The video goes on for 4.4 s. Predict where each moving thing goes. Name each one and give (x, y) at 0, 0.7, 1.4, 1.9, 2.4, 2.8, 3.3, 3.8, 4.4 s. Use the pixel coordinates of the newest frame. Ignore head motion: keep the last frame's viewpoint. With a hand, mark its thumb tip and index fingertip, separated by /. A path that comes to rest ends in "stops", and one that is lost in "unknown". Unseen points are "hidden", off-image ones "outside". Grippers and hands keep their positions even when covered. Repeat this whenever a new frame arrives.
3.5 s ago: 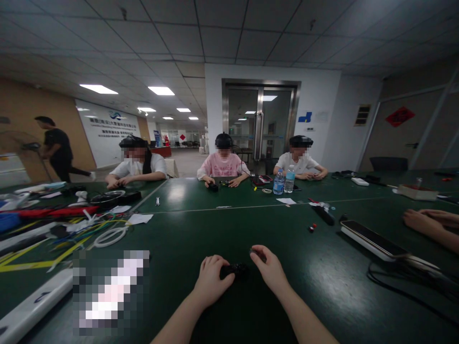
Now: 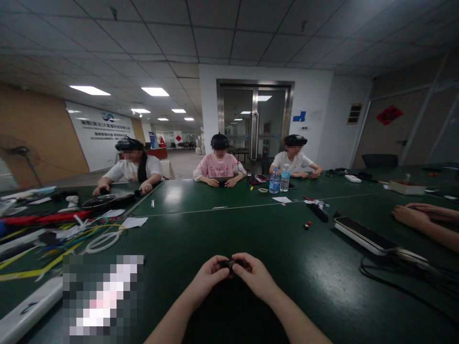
small metal-tipped plug: (234, 263) (235, 264) (235, 265) (234, 265) (234, 264) (234, 264) (234, 265) (246, 250) (270, 232)
right hand: (233, 266)/(231, 258) (235, 268)/(232, 261) (235, 269)/(232, 262) (235, 269)/(232, 263) (235, 269)/(231, 263) (236, 270)/(232, 263) (236, 270)/(232, 263) (246, 253)/(244, 245) (268, 236)/(271, 230)

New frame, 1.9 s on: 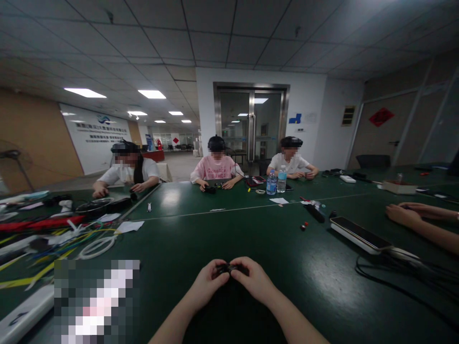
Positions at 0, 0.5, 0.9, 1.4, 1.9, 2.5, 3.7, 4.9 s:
small metal-tipped plug: (232, 268) (232, 267) (232, 267) (231, 268) (244, 252) (267, 234) (231, 266) (231, 272)
right hand: (232, 272)/(229, 265) (233, 272)/(229, 266) (233, 272)/(230, 265) (233, 273)/(229, 266) (243, 255)/(241, 248) (265, 238)/(268, 231) (233, 270)/(230, 262) (233, 276)/(226, 271)

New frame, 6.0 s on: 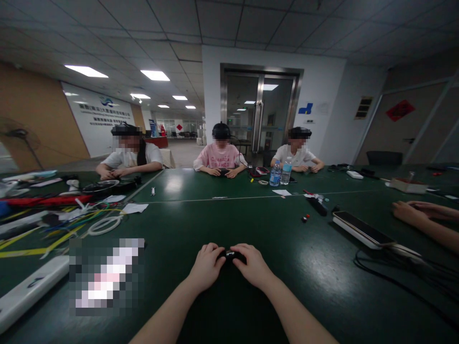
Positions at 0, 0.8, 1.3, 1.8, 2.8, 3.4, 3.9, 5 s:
small metal-tipped plug: (232, 253) (231, 253) (231, 253) (230, 252) (242, 237) (260, 226) (263, 225) (253, 231)
right hand: (235, 260)/(229, 248) (231, 254)/(228, 248) (230, 257)/(228, 250) (231, 256)/(228, 251) (243, 241)/(241, 233) (262, 229)/(261, 223) (265, 229)/(265, 222) (253, 234)/(254, 226)

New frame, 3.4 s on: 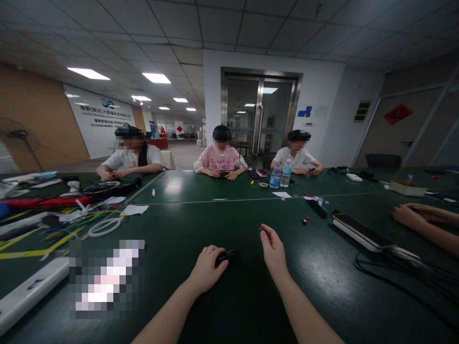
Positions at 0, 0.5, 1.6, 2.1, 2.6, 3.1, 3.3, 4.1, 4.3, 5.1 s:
small metal-tipped plug: (261, 228) (264, 227) (254, 233) (233, 250) (231, 256) stops
right hand: (262, 231)/(261, 225) (265, 231)/(265, 224) (254, 236)/(255, 228) (234, 255)/(231, 246) (234, 264)/(229, 251) (235, 265)/(228, 250) (235, 265)/(229, 249) (232, 260)/(229, 253) stops

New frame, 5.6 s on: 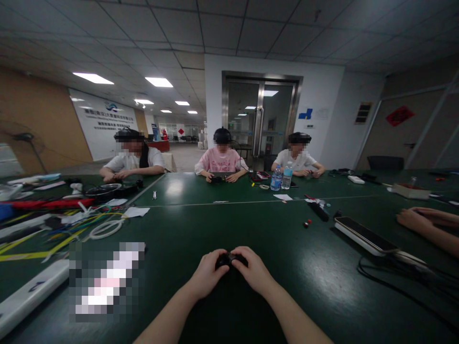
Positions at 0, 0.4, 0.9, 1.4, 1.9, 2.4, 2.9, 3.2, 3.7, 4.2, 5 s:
small metal-tipped plug: (233, 257) (234, 256) (250, 240) (270, 230) (273, 228) (266, 230) (238, 250) (231, 258) stops
right hand: (234, 262)/(230, 255) (235, 260)/(231, 254) (250, 242)/(250, 234) (270, 233)/(271, 229) (273, 231)/(276, 226) (266, 234)/(267, 229) (239, 254)/(236, 246) (232, 262)/(228, 256) stops

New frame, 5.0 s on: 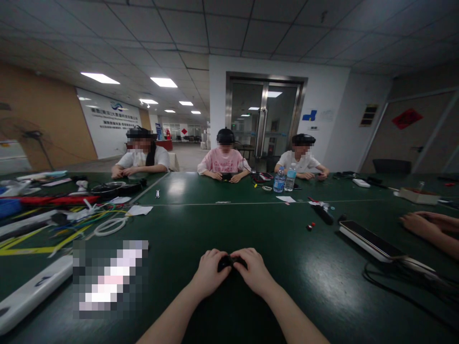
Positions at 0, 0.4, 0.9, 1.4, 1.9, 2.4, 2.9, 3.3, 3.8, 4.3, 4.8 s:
small metal-tipped plug: (235, 260) (235, 259) (235, 260) (235, 260) (234, 256) (235, 257) (234, 257) (234, 258) (251, 239) (270, 230) (251, 241)
right hand: (236, 264)/(229, 258) (237, 262)/(230, 257) (237, 264)/(229, 258) (237, 267)/(232, 250) (237, 262)/(233, 250) (238, 257)/(233, 250) (236, 260)/(232, 253) (234, 262)/(230, 255) (251, 242)/(251, 236) (270, 234)/(271, 229) (252, 244)/(251, 237)

